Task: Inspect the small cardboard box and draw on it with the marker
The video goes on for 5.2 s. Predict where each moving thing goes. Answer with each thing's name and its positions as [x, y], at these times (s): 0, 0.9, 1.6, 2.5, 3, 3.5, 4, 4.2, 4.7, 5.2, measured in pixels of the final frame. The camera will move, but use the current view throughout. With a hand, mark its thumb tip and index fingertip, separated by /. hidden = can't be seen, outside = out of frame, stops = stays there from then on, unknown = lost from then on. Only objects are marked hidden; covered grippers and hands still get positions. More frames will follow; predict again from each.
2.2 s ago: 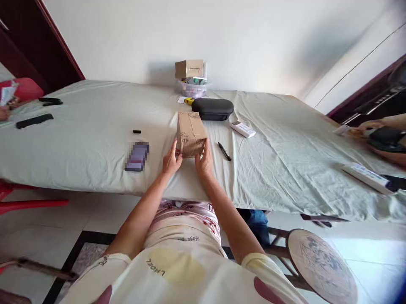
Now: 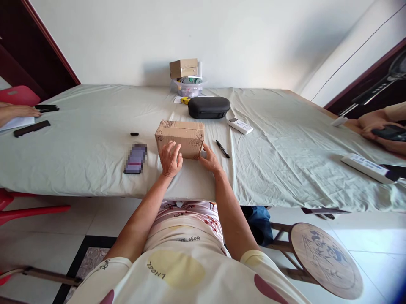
small cardboard box with doodled corners: [180, 138] [192, 140] [193, 138] stops
black marker pen: [223, 149] [223, 149] [220, 148] [189, 147] [181, 157] [198, 146] [222, 145] stops
smartphone with lit screen: [135, 159] [135, 159] [135, 159] [135, 159] [135, 159] [135, 159] [135, 159] [135, 159] [138, 156] [149, 145]
left hand: [179, 153]/[179, 145] [174, 145]/[168, 136] [175, 141]/[172, 136] [174, 144]/[171, 136] [177, 148]/[171, 135] [179, 149]/[170, 136] [158, 151]/[150, 138] [139, 153]/[126, 145] [145, 163]/[129, 162] [157, 156]/[140, 151]
right hand: [199, 155]/[201, 142] [209, 152]/[205, 147] [217, 155]/[215, 151] [188, 157]/[186, 152] [179, 162]/[178, 157] [195, 154]/[193, 148] [212, 154]/[217, 148] [214, 154]/[217, 146] [216, 150]/[217, 142] [195, 152]/[193, 147]

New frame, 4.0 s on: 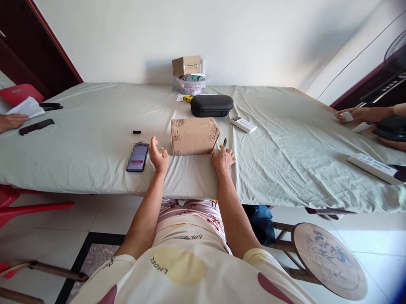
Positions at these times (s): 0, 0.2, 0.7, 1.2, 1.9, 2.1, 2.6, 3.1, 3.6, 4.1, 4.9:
smartphone with lit screen: [138, 157] [138, 157] [140, 155] [152, 143] [179, 150] [173, 148] [135, 153] [135, 158] stops
left hand: [161, 150]/[153, 136] [142, 151]/[128, 143] [147, 162]/[131, 160] [160, 155]/[143, 150] [186, 161]/[167, 153] [181, 159]/[162, 151] [141, 161]/[127, 158] [153, 153]/[139, 143] [178, 140]/[172, 129] [175, 145]/[173, 137] [173, 143]/[168, 139]
right hand: [214, 153]/[219, 147] [217, 153]/[219, 145] [219, 149]/[219, 140] [197, 151]/[196, 146] unknown

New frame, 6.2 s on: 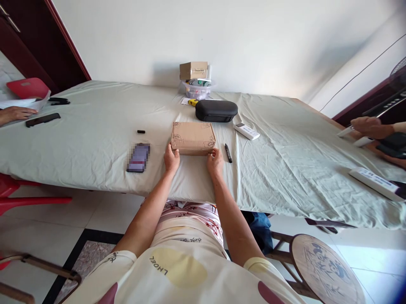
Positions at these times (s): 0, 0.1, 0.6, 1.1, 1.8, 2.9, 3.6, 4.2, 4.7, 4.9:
left hand: [176, 150]/[171, 142] [177, 152]/[170, 143] [178, 149]/[167, 140] [178, 151]/[166, 140] [185, 149]/[179, 139] [183, 149]/[181, 141] [183, 155]/[182, 149] [181, 154]/[182, 156] [179, 151]/[179, 154] [181, 151]/[178, 152]
right hand: [209, 154]/[210, 149] [208, 156]/[210, 151] [206, 153]/[212, 148] [202, 153]/[209, 149] [190, 159]/[189, 152] [204, 152]/[210, 145] [211, 150]/[214, 141] [201, 160]/[202, 158] [201, 155]/[203, 155] [200, 155]/[203, 155]

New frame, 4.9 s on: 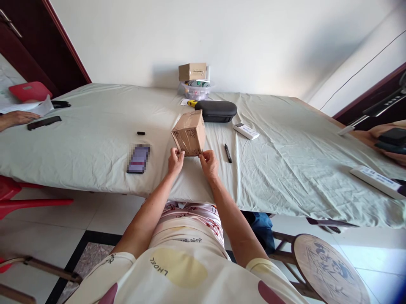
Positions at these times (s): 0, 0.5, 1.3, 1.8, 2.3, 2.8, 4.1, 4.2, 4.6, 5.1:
small cardboard box with doodled corners: [189, 133] [196, 136] [197, 138] [199, 139] [194, 137] [190, 141] [192, 140] stops
right hand: [200, 155]/[202, 156] [191, 160]/[192, 162] [194, 157]/[198, 158] [225, 148]/[224, 149] [221, 148]/[217, 150] [208, 153]/[209, 151] [206, 156]/[213, 147] [209, 155]/[211, 148] [208, 149]/[211, 156] [205, 151]/[215, 142]

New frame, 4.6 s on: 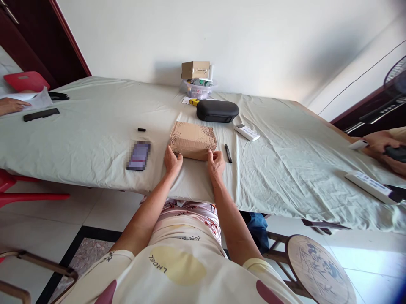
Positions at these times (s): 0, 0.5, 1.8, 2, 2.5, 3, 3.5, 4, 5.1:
left hand: [178, 154]/[169, 144] [182, 154]/[170, 138] [187, 156]/[187, 142] [192, 156]/[188, 143] [192, 156]/[192, 147] [192, 156]/[192, 147] [188, 154]/[188, 146] [185, 151]/[184, 143] [180, 152]/[178, 148]
right hand: [209, 149]/[211, 156] [205, 151]/[217, 142] [212, 151]/[210, 146] [199, 155]/[196, 149] [207, 151]/[206, 143] [213, 151]/[215, 142] [212, 152]/[214, 143] [206, 157]/[205, 153] [200, 152]/[199, 150]

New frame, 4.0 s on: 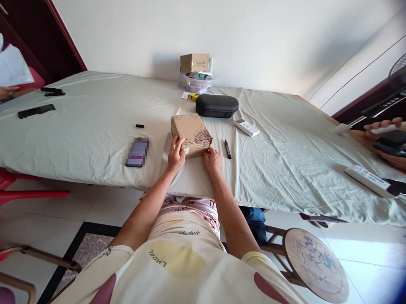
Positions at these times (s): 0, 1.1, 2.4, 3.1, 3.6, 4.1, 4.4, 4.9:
left hand: [184, 147]/[184, 139] [179, 148]/[177, 144] [190, 151]/[176, 133] [191, 151]/[178, 134] [191, 151]/[180, 134] [188, 150]/[178, 133] [183, 148]/[178, 134] [171, 142]/[177, 140]
right hand: [205, 153]/[205, 149] [199, 148]/[199, 146] [192, 152]/[191, 150] [193, 152]/[189, 149] [194, 151]/[191, 149] [202, 148]/[200, 147] [223, 144]/[221, 144] [221, 144]/[216, 146]

